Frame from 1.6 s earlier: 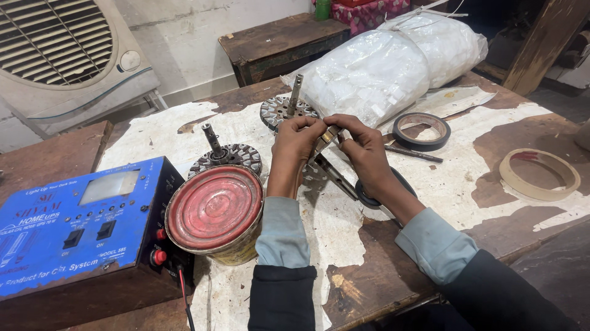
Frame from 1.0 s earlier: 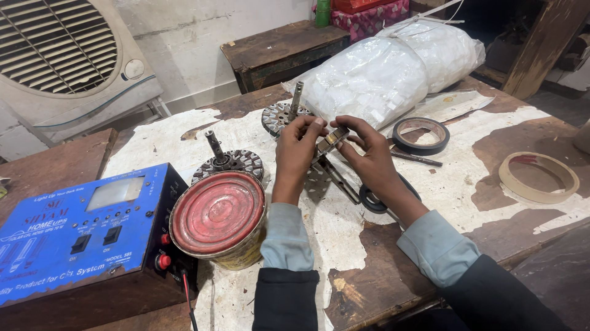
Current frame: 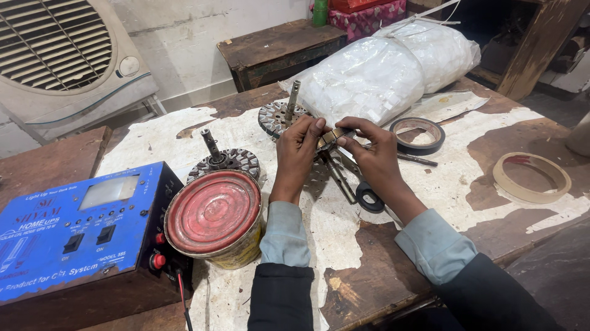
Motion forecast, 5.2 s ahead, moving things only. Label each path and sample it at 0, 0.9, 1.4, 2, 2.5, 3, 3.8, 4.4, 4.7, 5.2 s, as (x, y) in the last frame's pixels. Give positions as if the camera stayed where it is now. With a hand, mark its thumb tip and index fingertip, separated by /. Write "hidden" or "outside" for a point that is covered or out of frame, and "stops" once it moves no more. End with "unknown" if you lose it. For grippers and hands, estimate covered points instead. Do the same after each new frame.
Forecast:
black fan stator with steel shaft and white slot insulation: (324, 148) (329, 148) (326, 150) (328, 154) (330, 150) (304, 144) (331, 153) (324, 147) (323, 148) (319, 144)
large scissors with black handles: (359, 172) (359, 172) (359, 172) (359, 172) (379, 176) (376, 174) (366, 162) (368, 161) (365, 160) (410, 182)
left hand: (323, 119)/(329, 131) (319, 130)/(313, 142) (318, 131)/(324, 126) (346, 151)/(330, 137) (330, 140)/(326, 129) (290, 130)/(281, 127) (301, 120)/(309, 129) (289, 117)/(304, 130) (286, 116)/(302, 132) (279, 116)/(296, 130)
right hand: (337, 140)/(337, 125) (341, 148)/(346, 127) (342, 145)/(332, 129) (365, 127)/(354, 115) (356, 170)/(363, 160) (352, 153)/(363, 160) (355, 101)/(358, 110) (407, 64)/(385, 91) (394, 62)/(380, 89) (336, 134)/(353, 136)

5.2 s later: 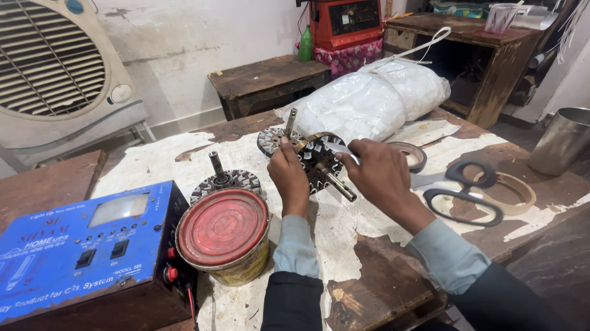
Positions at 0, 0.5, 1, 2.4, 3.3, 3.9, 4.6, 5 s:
black fan stator with steel shaft and white slot insulation: (320, 163) (319, 164) (321, 163) (318, 165) (318, 164) (315, 165) (299, 160) (319, 162)
large scissors with black handles: (415, 180) (414, 181) (406, 182) (383, 196) (396, 189) (391, 197) (456, 231) (456, 231)
left hand: (284, 137)/(298, 150) (280, 141)/(295, 158) (288, 143)/(302, 156) (283, 146)/(298, 154) (284, 146)/(297, 152) (273, 145)/(287, 155) (260, 147)/(276, 164) (300, 142)/(309, 154)
right hand: (338, 152)/(351, 155) (337, 152)/(351, 154) (341, 151)/(346, 154) (336, 144)/(339, 164) (330, 142)/(342, 164) (350, 167)/(360, 153) (313, 185)/(314, 155) (360, 150)/(347, 152)

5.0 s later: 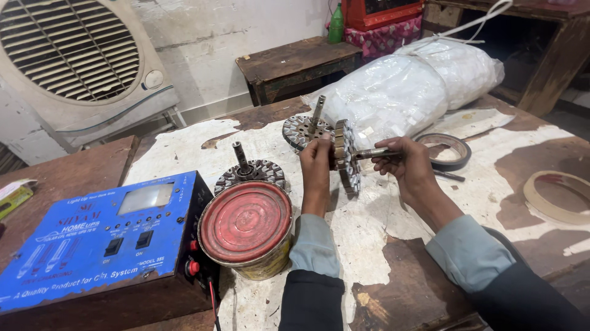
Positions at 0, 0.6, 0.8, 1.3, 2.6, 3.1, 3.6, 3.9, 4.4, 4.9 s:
black fan stator with steel shaft and white slot insulation: (346, 156) (364, 155) (374, 160) (383, 166) (378, 164) stops
left hand: (326, 134)/(335, 148) (346, 142)/(333, 133) (340, 140)/(335, 131) (350, 142)/(358, 145) (343, 147)/(347, 145) (340, 148)/(346, 145) (333, 146)/(349, 142) stops
right hand: (392, 145)/(377, 145) (395, 136)/(392, 145) (398, 142)/(387, 147) (398, 137)/(384, 147) (387, 145)/(384, 131) stops

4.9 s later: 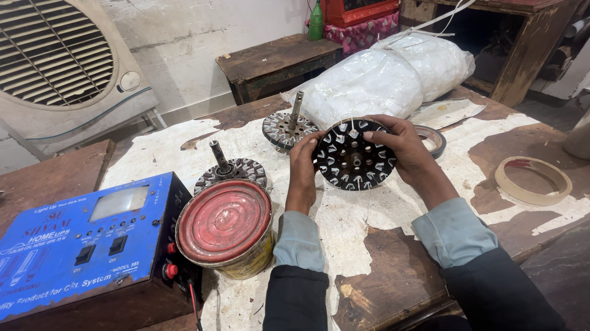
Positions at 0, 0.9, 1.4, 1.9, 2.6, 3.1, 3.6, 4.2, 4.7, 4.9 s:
black fan stator with steel shaft and white slot insulation: (357, 154) (357, 154) (353, 157) (349, 163) (324, 166) (343, 172) (345, 166) stops
left hand: (313, 140)/(328, 134) (312, 142)/(326, 133) (324, 131)/(326, 124) (331, 130)/(327, 119) (308, 145)/(311, 125) (341, 151)/(347, 129) (339, 143)/(340, 131) (344, 142)/(341, 133) stops
right hand: (367, 136)/(360, 123) (369, 135)/(361, 123) (372, 136)/(352, 126) (359, 136)/(352, 128) (407, 106)/(402, 97) (358, 145)/(350, 133) (351, 148)/(351, 136) (352, 150)/(349, 137) stops

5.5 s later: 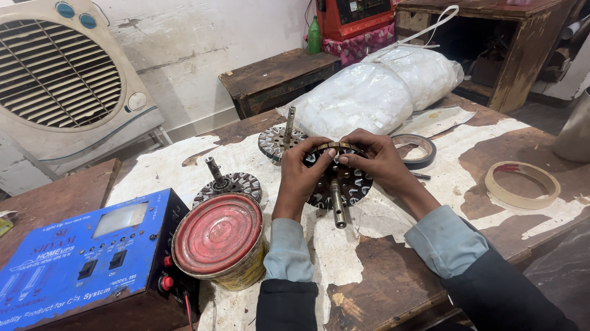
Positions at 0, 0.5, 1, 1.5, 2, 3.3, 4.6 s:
black fan stator with steel shaft and white slot insulation: (336, 177) (330, 179) (333, 181) (341, 188) (347, 201) (344, 196) (345, 191)
left hand: (333, 152)/(331, 144) (320, 152)/(321, 142) (315, 152)/(323, 147) (315, 151)/(331, 162) (327, 155)/(323, 162) (318, 149)/(325, 157) (319, 146)/(340, 149)
right hand: (341, 160)/(337, 148) (351, 156)/(333, 149) (347, 159)/(335, 145) (336, 167)/(327, 180) (336, 160)/(325, 168) (342, 152)/(332, 163) (333, 158)/(337, 154)

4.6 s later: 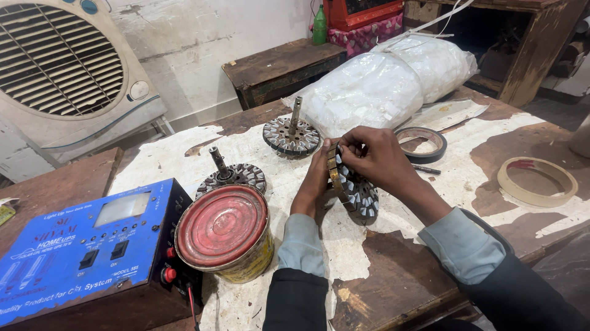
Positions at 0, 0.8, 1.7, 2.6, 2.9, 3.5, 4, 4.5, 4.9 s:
black fan stator with steel shaft and white slot insulation: (353, 184) (352, 184) (359, 188) (367, 185) (369, 185) stops
left hand: (327, 137)/(347, 141) (326, 139)/(330, 145) (335, 163)/(344, 143) (343, 161)/(351, 147) stops
right hand: (342, 150)/(346, 145) (345, 149)/(345, 145) (353, 139)/(343, 144) (349, 136)/(342, 141) (348, 135)/(340, 142) (346, 133)/(340, 141) stops

